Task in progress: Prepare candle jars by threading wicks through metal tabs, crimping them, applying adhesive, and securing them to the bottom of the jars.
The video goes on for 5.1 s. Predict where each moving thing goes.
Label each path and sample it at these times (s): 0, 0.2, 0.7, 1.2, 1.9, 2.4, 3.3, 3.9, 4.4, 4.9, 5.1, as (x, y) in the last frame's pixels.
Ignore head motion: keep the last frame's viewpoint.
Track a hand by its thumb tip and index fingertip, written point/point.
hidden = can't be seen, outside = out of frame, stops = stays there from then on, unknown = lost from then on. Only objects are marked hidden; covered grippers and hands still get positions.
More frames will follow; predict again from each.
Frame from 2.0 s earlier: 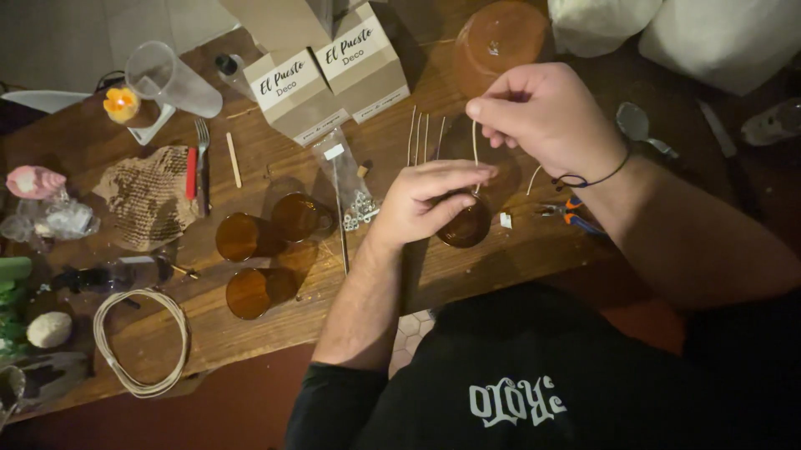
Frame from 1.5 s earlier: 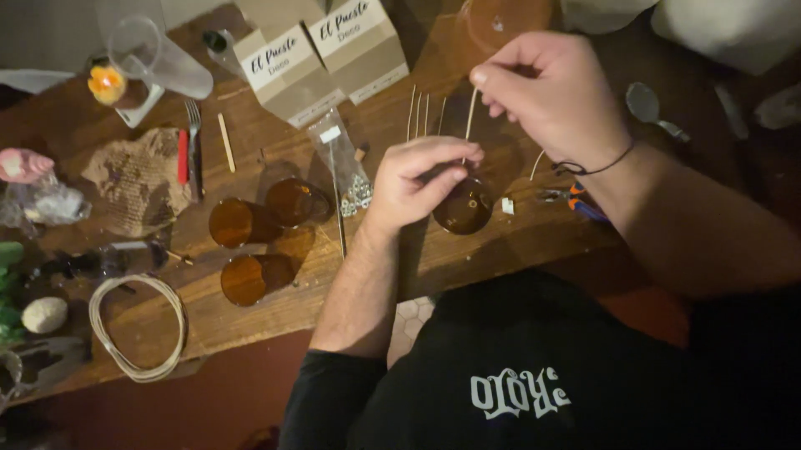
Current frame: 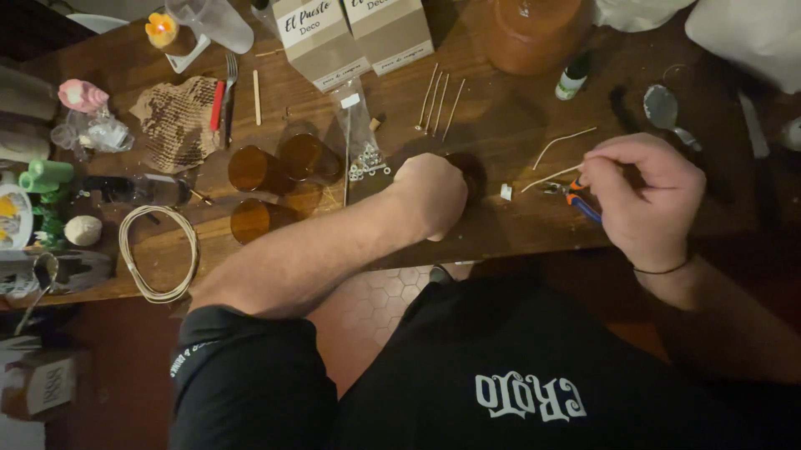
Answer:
cut wick piece: (557, 174) (559, 176) (565, 178) (573, 139) (474, 115) (464, 116) (441, 149) (466, 88) (471, 90) (464, 96) (460, 83)
small metal wick tab: hidden hidden hidden hidden (449, 105) (453, 113) (447, 115) (443, 113) (442, 125) (430, 140) (426, 138)
left hand: (438, 223)/(444, 207) (441, 215)/(443, 209) (432, 202)/(469, 179) (452, 141)/(449, 131) (445, 112)/(447, 97) (449, 120)/(452, 103) (447, 112)/(451, 116) (431, 108)/(453, 101) (440, 135)/(444, 116) (429, 146)/(449, 125) (420, 144)/(443, 126)
right hand: (597, 152)/(589, 166) (596, 157)/(593, 164) (596, 159)/(592, 166) (611, 107)/(597, 119) (471, 111)/(469, 105) (457, 115)/(458, 100) (439, 103)/(434, 104) (496, 40)/(491, 50) (500, 32)/(503, 42) (496, 39)/(497, 50) (531, 52)/(512, 58)

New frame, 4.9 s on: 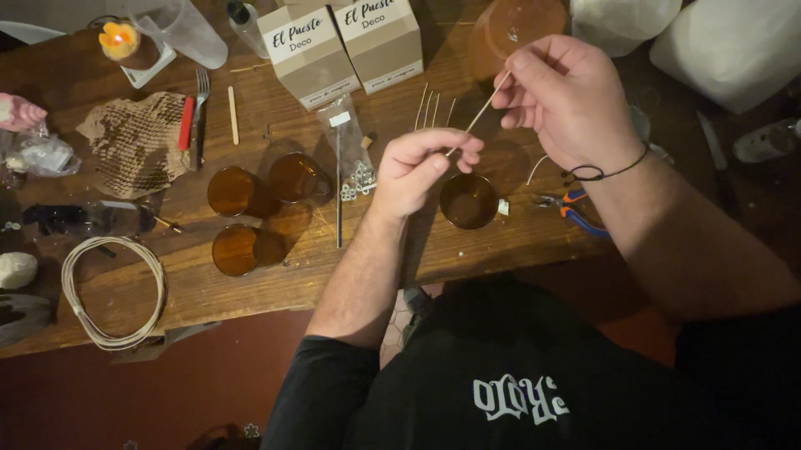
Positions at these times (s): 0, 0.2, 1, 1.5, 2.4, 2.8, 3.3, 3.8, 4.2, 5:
cut wick piece: (482, 111) (477, 99) (460, 110) (453, 105) (464, 109) (470, 113) (470, 114) (499, 139) (499, 179) (447, 128)
orange and blue pliers: (567, 206) (567, 206) (580, 187) (506, 160) (488, 172) (486, 175) (487, 173) (583, 102) (600, 116) (596, 210)
small metal wick tab: (448, 155) (443, 153) (450, 168) (450, 163) (453, 166) (453, 167) (451, 167) (472, 179) (478, 211) (438, 157)
left hand: (448, 162)/(466, 140) (440, 160)/(459, 142) (456, 165)/(464, 148) (456, 163)/(463, 145) (457, 167)/(464, 152) (459, 167)/(467, 155) (459, 167)/(466, 154) (474, 186)/(481, 184) (487, 232)/(486, 232) (393, 149)/(406, 143)
right hand: (512, 58)/(513, 68) (549, 70)/(528, 75) (596, 203)/(563, 174) (502, 164)/(492, 149) (473, 179)/(487, 166) (465, 195)/(489, 178) (470, 195)/(494, 173) (534, 125)/(552, 102) (541, 140)/(569, 122) (577, 207)/(593, 195)

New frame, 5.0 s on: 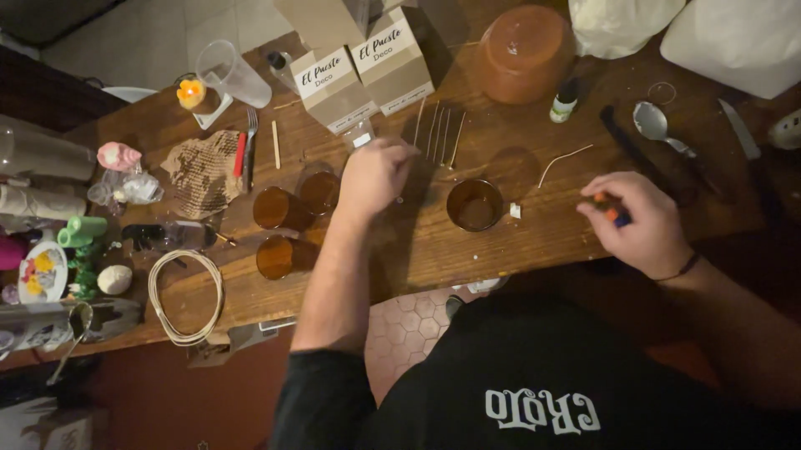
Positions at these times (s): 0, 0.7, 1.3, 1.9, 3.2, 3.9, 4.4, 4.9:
cut wick piece: (561, 157) (561, 157) (534, 169) (401, 276) (239, 316) (333, 266) (468, 251) (495, 237)
orange and blue pliers: (606, 206) (580, 228) (575, 218) stops
small metal wick tab: hidden hidden hidden (403, 198) (403, 198) (453, 207) (505, 217) (509, 198)
left hand: (405, 161)/(416, 155) (402, 160)/(408, 158) (367, 259)/(379, 240) (449, 283)/(438, 258) (279, 282)/(289, 289) (370, 248)/(376, 240) (481, 236)/(479, 229) (499, 218)/(500, 217)
right hand: (583, 203)/(595, 190) (564, 247)/(573, 214) (562, 173)/(550, 160) (468, 266)/(462, 261) (369, 244)/(366, 232) (428, 249)/(427, 251) (512, 216)/(502, 211) (523, 215)/(502, 192)

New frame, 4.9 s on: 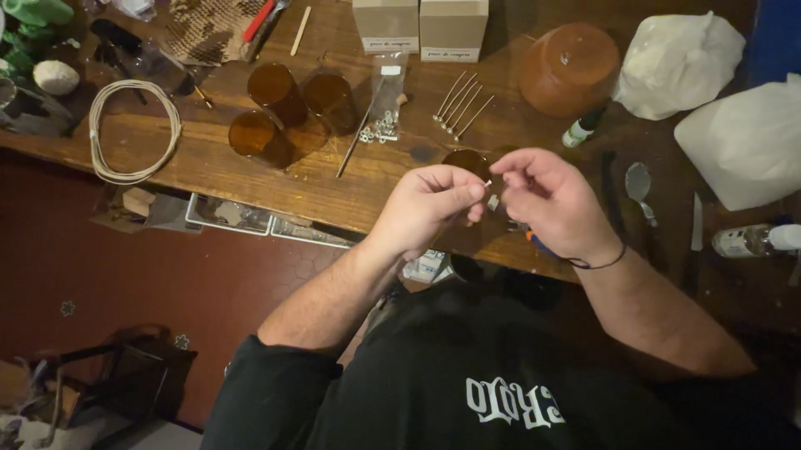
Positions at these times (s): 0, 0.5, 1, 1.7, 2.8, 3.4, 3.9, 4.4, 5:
cut wick piece: (482, 188) (476, 178) (474, 159) (469, 133) (461, 129) (459, 134) (464, 128) (476, 132) (479, 128)
small metal wick tab: (498, 179) (483, 178) hidden hidden (495, 128) (472, 141) (475, 131) (469, 142) (443, 154)
left hand: (483, 189)/(484, 190) (478, 183)/(479, 180) (463, 170)/(467, 168) (456, 148)/(459, 144) (443, 130)/(449, 126) (446, 134)/(452, 130) (457, 140)/(469, 112) (455, 160)/(469, 130) (448, 173)/(448, 154)
right hand: (504, 197)/(497, 168) (486, 181)/(485, 175) (481, 148)/(482, 147) (487, 122)/(482, 121) (497, 129)/(487, 114) (476, 143)/(474, 125) (484, 133)/(483, 127) (503, 110)/(499, 109) (510, 95)/(505, 98)

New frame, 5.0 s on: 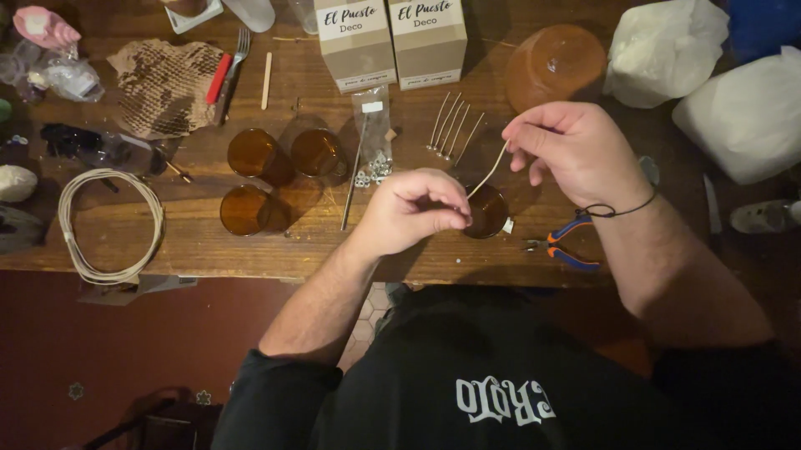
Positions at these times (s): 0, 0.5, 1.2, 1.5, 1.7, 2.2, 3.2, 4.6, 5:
cut wick piece: (492, 172) (497, 184) (462, 129) (472, 126) (480, 134) (501, 150) (504, 159) (556, 243) (559, 253)
orange and blue pliers: (557, 245) (557, 245) (556, 248) (570, 238) (578, 212) (528, 208) (521, 218) (573, 210) (573, 210)
small metal wick tab: (461, 207) (467, 224) (458, 184) (467, 180) (476, 188) (494, 207) (495, 213) (541, 271) (549, 278)
left hand: (472, 230)/(469, 210) (474, 234)/(489, 199) (464, 183)/(478, 156) (473, 184)/(487, 156) (481, 190)/(497, 159) (502, 211)/(519, 180) (504, 220)/(519, 191) (534, 291)/(547, 299) (543, 293)/(560, 300)
right hand: (514, 130)/(508, 132) (504, 137)/(500, 149) (568, 282)/(558, 227) (584, 251)/(560, 224) (579, 221)/(553, 203) (523, 216)/(508, 194) (517, 226)/(525, 218) (569, 220)/(554, 218) (570, 223)/(568, 223)

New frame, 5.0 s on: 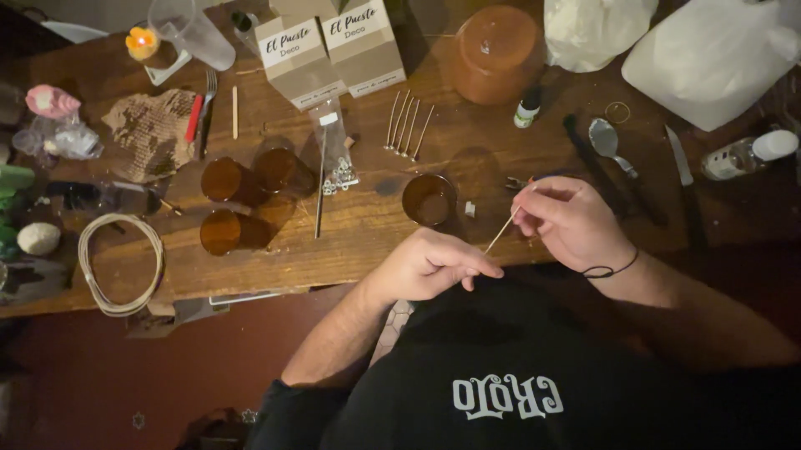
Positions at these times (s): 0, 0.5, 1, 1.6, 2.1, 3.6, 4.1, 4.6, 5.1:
cut wick piece: (503, 229) (519, 238) (512, 268) (485, 275) (345, 192) (415, 156) (425, 144) (425, 142) hidden
small metal wick tab: (484, 254) (498, 271) (494, 298) (415, 247) (359, 212) (429, 155) (430, 140) (426, 137) (421, 135)
left hand: (481, 269)/(497, 274) (494, 287)/(507, 293) (489, 313)/(504, 318) (465, 328)/(481, 327) (362, 229)/(363, 198) (430, 163)/(441, 148) (427, 154)/(432, 133) (422, 143)/(424, 139) (424, 141)/(424, 140)
right hand: (520, 199)/(519, 199) (541, 199)/(539, 198) (531, 236)/(531, 238) (537, 208)/(536, 219) (509, 239)/(513, 238) (476, 175)/(472, 166) (444, 145)/(440, 143) (427, 153)/(427, 151) (479, 165)/(490, 160)

